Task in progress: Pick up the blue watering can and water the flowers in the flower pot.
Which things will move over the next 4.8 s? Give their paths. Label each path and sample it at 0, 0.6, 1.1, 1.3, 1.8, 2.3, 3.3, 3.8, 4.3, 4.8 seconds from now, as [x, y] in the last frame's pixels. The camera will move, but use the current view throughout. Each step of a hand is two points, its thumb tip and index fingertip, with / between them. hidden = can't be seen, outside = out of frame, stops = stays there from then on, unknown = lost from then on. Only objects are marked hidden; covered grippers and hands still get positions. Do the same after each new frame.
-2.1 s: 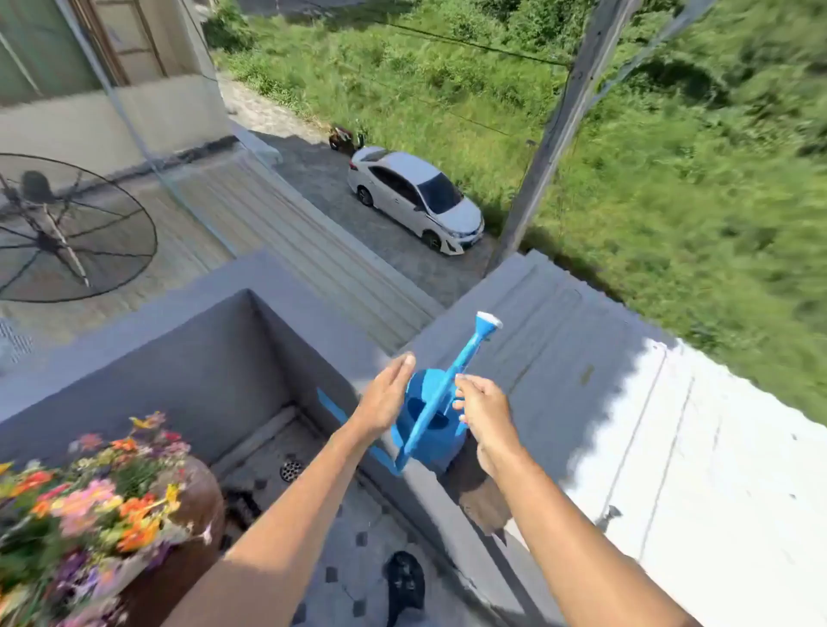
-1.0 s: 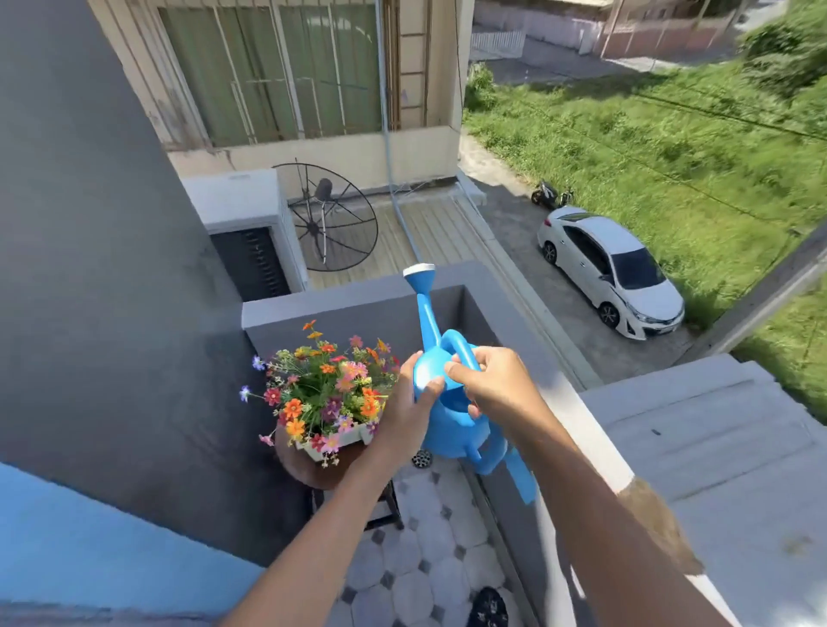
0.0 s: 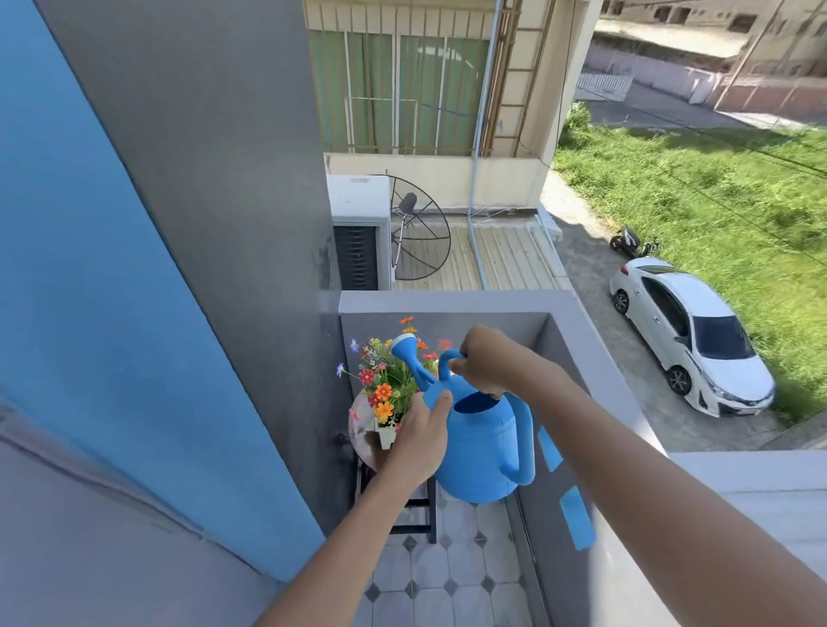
blue watering can: [476, 437] [528, 436] [531, 446] [498, 442] [461, 458] [506, 496] [562, 510] [509, 483] [487, 492] [517, 468]
left hand: [449, 388]/[446, 403] [505, 381]/[496, 397] [505, 391]/[499, 400] [475, 389]/[473, 404] [433, 408]/[427, 423] [478, 437]/[467, 454] [548, 447]/[531, 452] [486, 425]/[476, 432] [458, 440]/[445, 447] [496, 416]/[488, 426]
right hand: [460, 360]/[479, 366] [506, 356]/[523, 360] [509, 364]/[525, 371] [479, 358]/[497, 371] [436, 375]/[452, 385] [486, 404]/[509, 421] [557, 437]/[557, 426] [501, 397]/[523, 413] [465, 411]/[479, 410] [516, 389]/[526, 409]

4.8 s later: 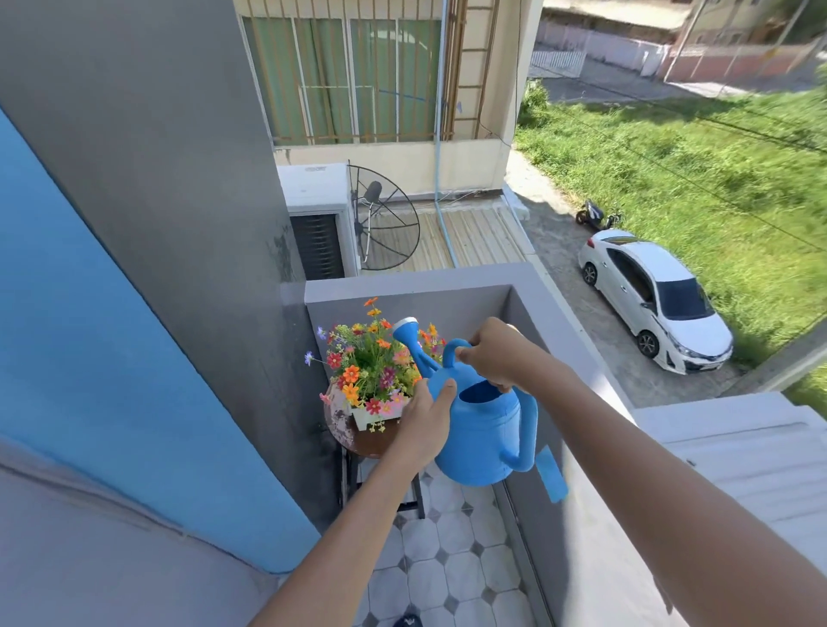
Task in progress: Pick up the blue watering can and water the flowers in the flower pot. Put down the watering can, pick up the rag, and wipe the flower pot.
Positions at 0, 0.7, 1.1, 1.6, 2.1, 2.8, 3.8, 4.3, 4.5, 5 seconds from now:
blue watering can: [477, 425] [506, 400] [603, 412] [632, 412] stops
white pot of colorful flowers: [370, 375] [370, 375] [370, 375] [370, 375] [370, 375] [370, 375] [375, 380] [375, 389] [373, 384] [361, 334]
brown rag: [664, 544] [664, 544] [664, 544] [664, 544] [664, 544] [673, 529] [476, 423] [480, 394] [471, 392] [451, 311]
left hand: [452, 378]/[447, 389] [504, 359]/[499, 349] [610, 378]/[602, 385] [628, 375]/[639, 379] [666, 355]/[670, 353] [664, 526]/[656, 520] [408, 408]/[417, 411] [395, 409]/[405, 401] [380, 393]/[387, 393] [350, 352]/[368, 352]
right hand: [469, 351]/[480, 369] [529, 350]/[525, 361] [630, 364]/[621, 369] [660, 375]/[651, 378] [705, 410]/[696, 410] [702, 528]/[690, 526] [478, 402]/[485, 414] [475, 377]/[479, 380] [467, 377]/[470, 379] [447, 305]/[437, 311]

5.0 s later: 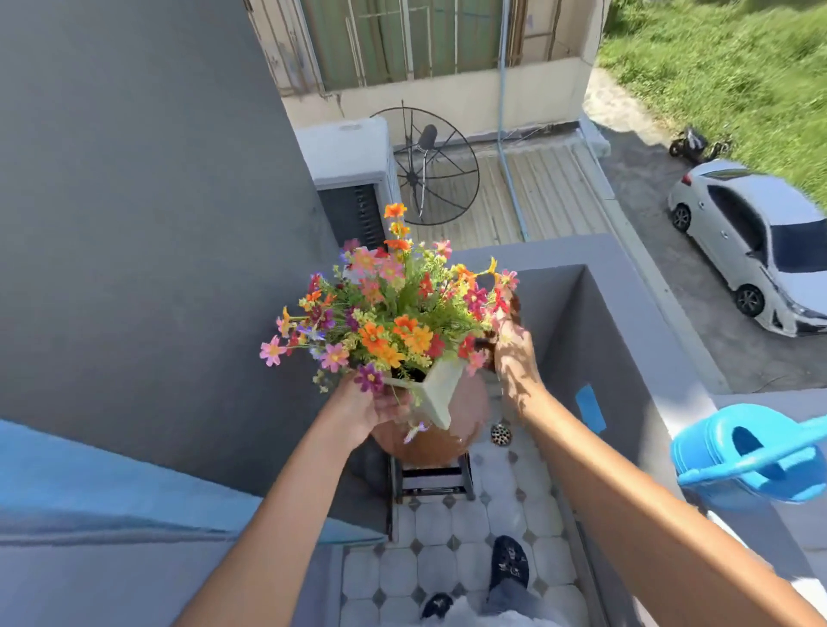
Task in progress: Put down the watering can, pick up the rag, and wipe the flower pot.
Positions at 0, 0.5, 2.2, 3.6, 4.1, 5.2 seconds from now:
white pot of colorful flowers: [398, 330] [380, 271] [398, 251] hidden [441, 267] [437, 231]
brown rag: [501, 326] [441, 370] hidden hidden [535, 358] [517, 317]
left hand: [374, 377]/[394, 381] [360, 354]/[369, 357] [375, 334]/[385, 332] unknown
right hand: [495, 323]/[482, 327] [405, 387]/[412, 403] [482, 278]/[502, 280] unknown

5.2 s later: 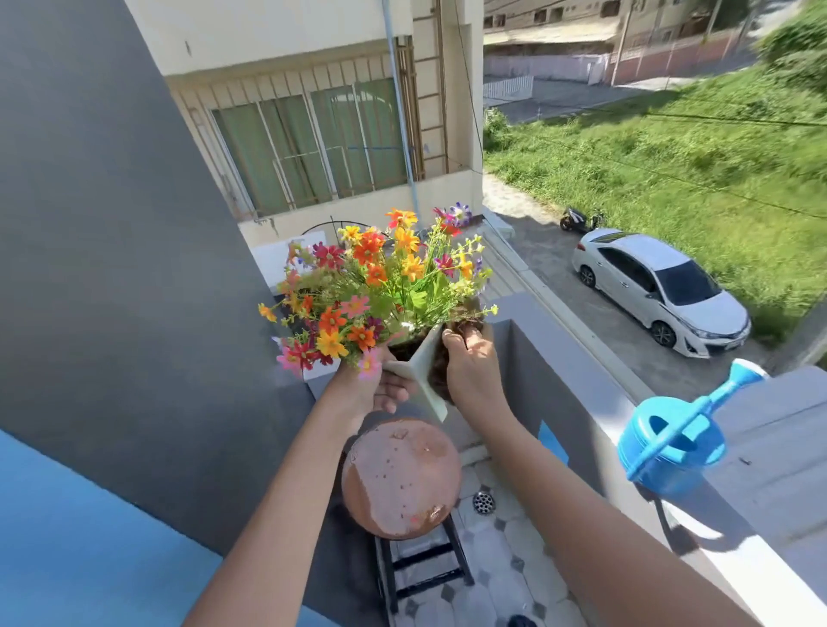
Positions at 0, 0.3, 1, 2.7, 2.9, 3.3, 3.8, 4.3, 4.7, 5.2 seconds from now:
white pot of colorful flowers: [384, 310] [388, 309] [373, 321] [375, 318] [388, 326] [403, 338] [394, 331] [368, 327] [353, 319] [347, 325]
brown rag: [455, 346] [475, 336] [462, 327] [475, 341] [483, 361] [473, 395] [446, 396] [470, 320] [423, 364] [457, 330]
left hand: [392, 358]/[409, 356] [385, 357]/[397, 361] [386, 378]/[403, 389] [335, 354]/[334, 365] [338, 359]/[345, 370] [342, 356]/[354, 367] [404, 379]/[413, 406] [381, 395]/[399, 393] [356, 380]/[375, 376] [362, 391]/[376, 389]
right hand: [452, 329]/[448, 342] [466, 347]/[469, 337] [453, 333]/[452, 342] [497, 330]/[484, 315] [535, 353]/[521, 346] [455, 371]/[469, 368] [432, 367]/[450, 380] [463, 327]/[456, 331] [412, 406]/[409, 412] [444, 356]/[433, 347]

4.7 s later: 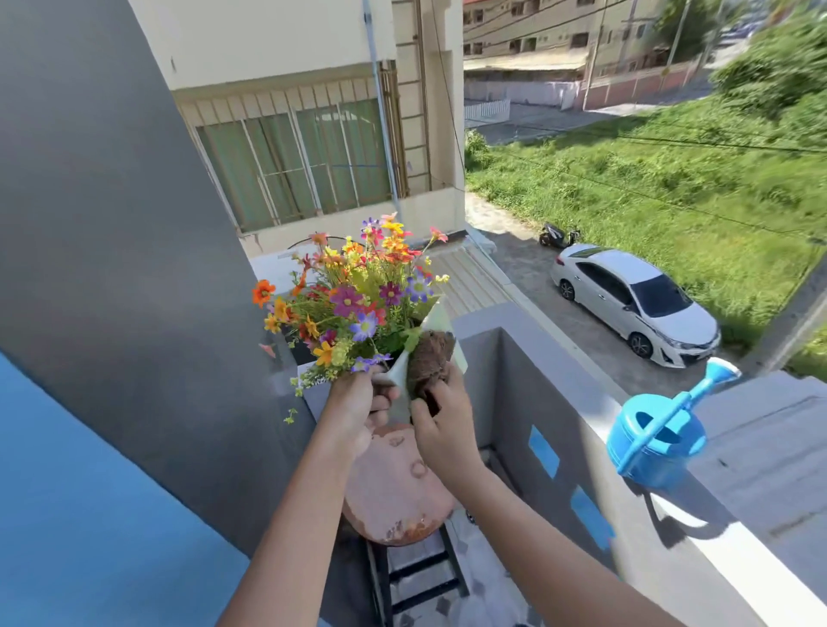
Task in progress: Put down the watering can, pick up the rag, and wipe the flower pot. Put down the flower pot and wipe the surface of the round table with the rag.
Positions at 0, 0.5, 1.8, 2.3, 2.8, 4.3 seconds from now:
white pot of colorful flowers: [364, 321] [358, 327] [339, 344] [332, 347] stops
brown rag: [430, 362] [461, 331] [398, 376] [360, 513] [407, 432] [361, 488]
left hand: [367, 378]/[386, 374] [373, 389]/[387, 386] [354, 386]/[365, 376] [341, 386]/[353, 377] [337, 377]/[350, 367] [336, 367]/[344, 361]
right hand: [421, 402]/[419, 408] [449, 356]/[438, 346] [397, 388]/[401, 387] [384, 526]/[368, 519] [416, 441]/[406, 433] [375, 498]/[364, 486]

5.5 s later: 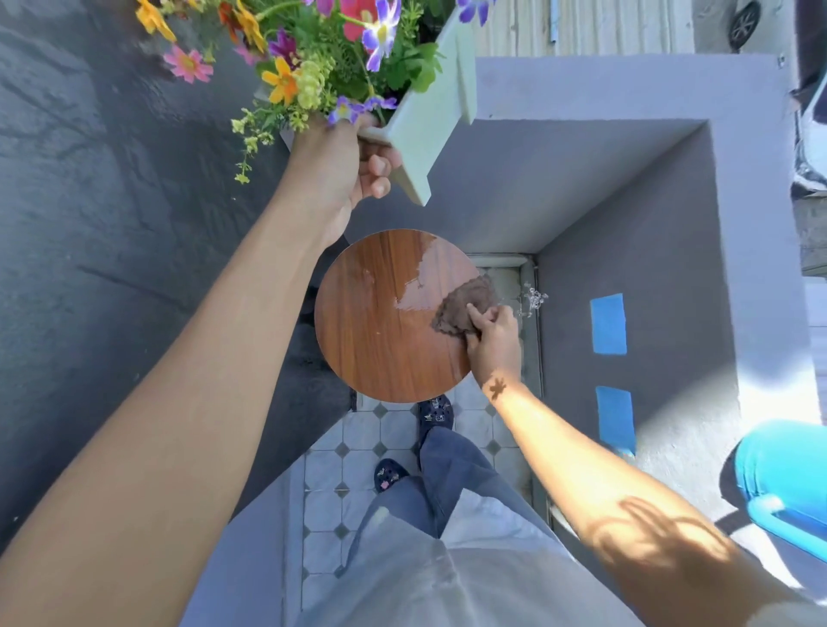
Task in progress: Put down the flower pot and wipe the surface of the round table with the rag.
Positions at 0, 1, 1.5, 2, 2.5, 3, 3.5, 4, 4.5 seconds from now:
white pot of colorful flowers: [355, 71] [354, 70] [344, 76] [340, 75] [339, 80] [339, 95] [340, 94] [343, 92] [348, 110]
brown rag: [465, 306] [429, 326] [431, 271] [366, 371] [433, 299] [362, 331] [428, 291] [458, 325] [358, 269]
left hand: [352, 143]/[381, 135] [354, 140]/[380, 138] [341, 139]/[366, 131] [341, 140]/[359, 137] [337, 144]/[362, 140] [331, 146]/[354, 139] [334, 146]/[359, 140] [331, 151]/[357, 142] [334, 145]/[357, 147]
right hand: [472, 333]/[472, 306] [436, 363]/[427, 332] [442, 298]/[434, 273] [386, 389]/[367, 378] [420, 328]/[425, 297] [351, 362]/[347, 341] [410, 313]/[412, 296] [460, 347]/[452, 331] [341, 291]/[334, 280]

